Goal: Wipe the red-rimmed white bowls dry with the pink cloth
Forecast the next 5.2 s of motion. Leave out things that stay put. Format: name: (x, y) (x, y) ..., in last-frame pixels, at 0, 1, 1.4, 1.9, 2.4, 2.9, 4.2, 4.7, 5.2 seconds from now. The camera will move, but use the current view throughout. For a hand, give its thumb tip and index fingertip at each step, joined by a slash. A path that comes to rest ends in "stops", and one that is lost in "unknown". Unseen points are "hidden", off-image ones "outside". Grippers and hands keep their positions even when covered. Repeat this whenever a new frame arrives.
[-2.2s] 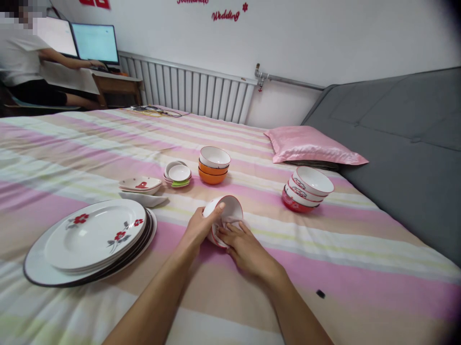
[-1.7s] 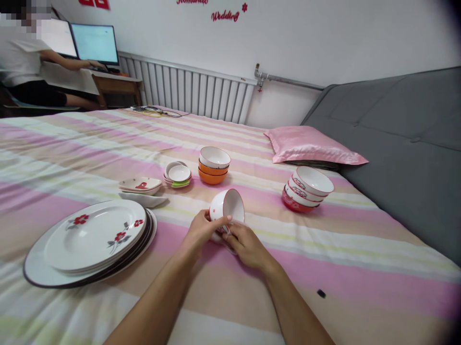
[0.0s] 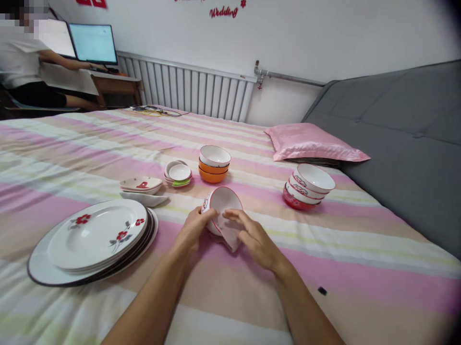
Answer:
red-rimmed white bowl: (223, 208) (228, 209) (228, 209) (232, 207) (226, 207) (217, 203) (243, 230) (239, 227) (246, 238)
pink cloth: (230, 231) (224, 226) (228, 218) (224, 222) (222, 222) (224, 219) (257, 200) (253, 202) (278, 200)
left hand: (221, 215)/(218, 215) (222, 206)/(217, 212) (222, 206)/(218, 209) (230, 213)/(224, 204) (217, 208)/(217, 204) (208, 200)/(210, 198) (230, 213)/(234, 216) (226, 212)/(230, 213) (233, 217)/(236, 221)
right hand: (238, 237)/(222, 215) (231, 235)/(213, 226) (239, 226)/(220, 221) (229, 232)/(212, 228) (228, 228)/(210, 221) (238, 232)/(221, 211) (287, 206)/(269, 184) (266, 219)/(259, 193) (272, 202)/(279, 198)

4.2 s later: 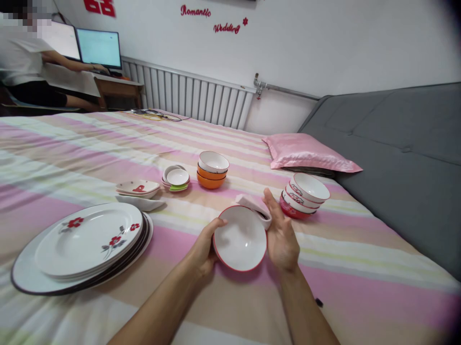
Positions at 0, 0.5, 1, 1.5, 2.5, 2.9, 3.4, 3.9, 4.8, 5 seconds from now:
red-rimmed white bowl: (240, 238) (236, 235) (243, 246) (234, 234) (240, 249) (237, 242) (232, 233) (230, 226) (240, 227) (234, 234)
pink cloth: (254, 208) (251, 210) (275, 209) (236, 231) (243, 236) (242, 235) (238, 233) (240, 231) (258, 212) (248, 228)
left hand: (227, 221)/(231, 223) (224, 219)/(228, 220) (230, 224)/(233, 228) (223, 217)/(229, 216) (240, 240)/(238, 231) (235, 233)/(234, 222) (227, 223)/(228, 217) (229, 227)/(223, 206) (247, 240)/(234, 209) (242, 248)/(236, 212)
right hand: (284, 215)/(266, 193) (263, 227)/(257, 201) (269, 210)/(276, 206) (253, 238)/(243, 221) (249, 226)/(240, 218) (247, 219)/(243, 219) (238, 220)/(236, 216) (232, 222)/(232, 218) (258, 224)/(252, 209) (253, 228)/(242, 212)

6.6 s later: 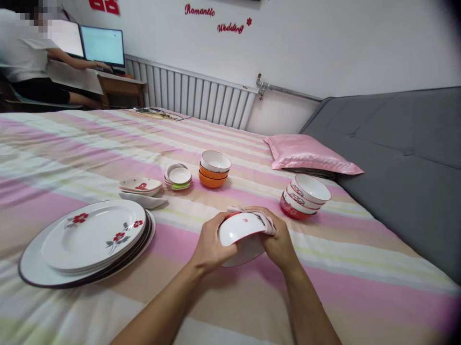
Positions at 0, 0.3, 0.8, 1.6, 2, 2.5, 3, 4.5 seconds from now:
red-rimmed white bowl: (241, 237) (239, 236) (235, 229) (234, 222) (243, 223) (245, 258) (244, 248) (246, 233)
pink cloth: (262, 220) (261, 220) (248, 226) (240, 236) (256, 230) (253, 236) (248, 234) (267, 215)
left hand: (236, 244)/(242, 216) (235, 235)/(238, 216) (228, 228)/(229, 211) (227, 230)/(221, 210) (242, 230)/(228, 203) (249, 248)/(251, 237) (236, 238)/(241, 234) (246, 230)/(238, 210)
right hand: (257, 231)/(246, 212) (255, 226)/(247, 208) (246, 220)/(244, 210) (231, 227)/(232, 218) (247, 219)/(247, 213) (262, 239)/(244, 220) (259, 230)/(248, 218) (264, 225)/(257, 207)

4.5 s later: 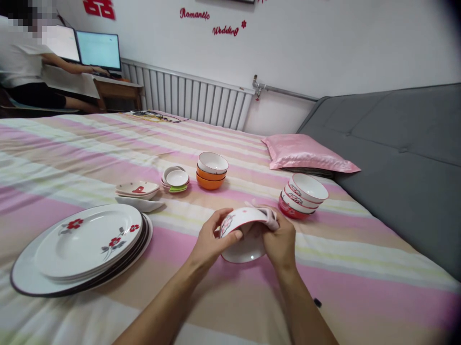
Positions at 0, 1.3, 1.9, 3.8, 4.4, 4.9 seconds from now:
red-rimmed white bowl: (243, 235) (236, 236) (229, 226) (230, 219) (226, 238) (235, 262)
pink cloth: (264, 217) (252, 223) (238, 230) (230, 247) (248, 255) (262, 257)
left hand: (243, 232)/(235, 212) (228, 235)/(232, 215) (217, 226)/(218, 221) (209, 204)/(232, 212) (223, 215)/(241, 217) (230, 227)/(245, 225)
right hand: (261, 226)/(254, 208) (253, 224)/(245, 210) (235, 225)/(234, 218) (251, 239)/(259, 207) (268, 217)/(254, 202) (261, 216)/(241, 210)

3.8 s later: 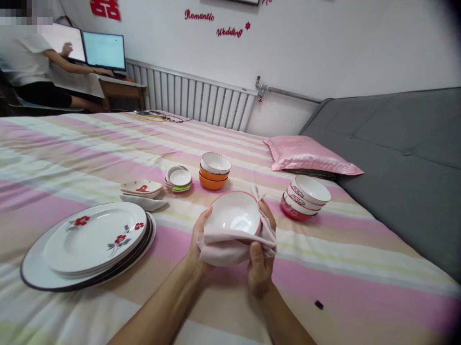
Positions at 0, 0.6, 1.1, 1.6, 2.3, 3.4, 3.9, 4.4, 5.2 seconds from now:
red-rimmed white bowl: (234, 218) (229, 238) (239, 262) (237, 238) (228, 238) (240, 246) (250, 251) (240, 235) (226, 215)
pink cloth: (235, 246) (252, 254) (265, 257) (256, 250) (236, 234) (259, 262) (275, 245) (288, 230) (249, 240)
left hand: (213, 203)/(235, 212) (227, 214)/(244, 217) (234, 227)/(248, 225) (238, 253)/(231, 208) (233, 240)/(220, 202) (249, 263)/(240, 217) (249, 273)/(248, 224) (231, 256)/(222, 210) (230, 220)/(208, 199)
right hand: (255, 239)/(263, 207) (273, 217)/(258, 202) (265, 216)/(245, 210) (254, 223)/(243, 212) (229, 248)/(218, 221) (255, 223)/(246, 206) unknown

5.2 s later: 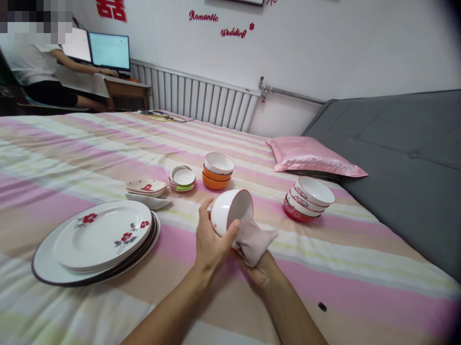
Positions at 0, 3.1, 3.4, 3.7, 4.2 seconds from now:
red-rimmed white bowl: (231, 215) (249, 225) (249, 227) (246, 230) (242, 231)
pink cloth: (254, 240) hidden (280, 269) (267, 274) (234, 268)
left hand: (236, 219)/(213, 199) (256, 247)/(235, 209) (256, 252)/(236, 211) (252, 252)/(238, 215) (236, 230)/(241, 222)

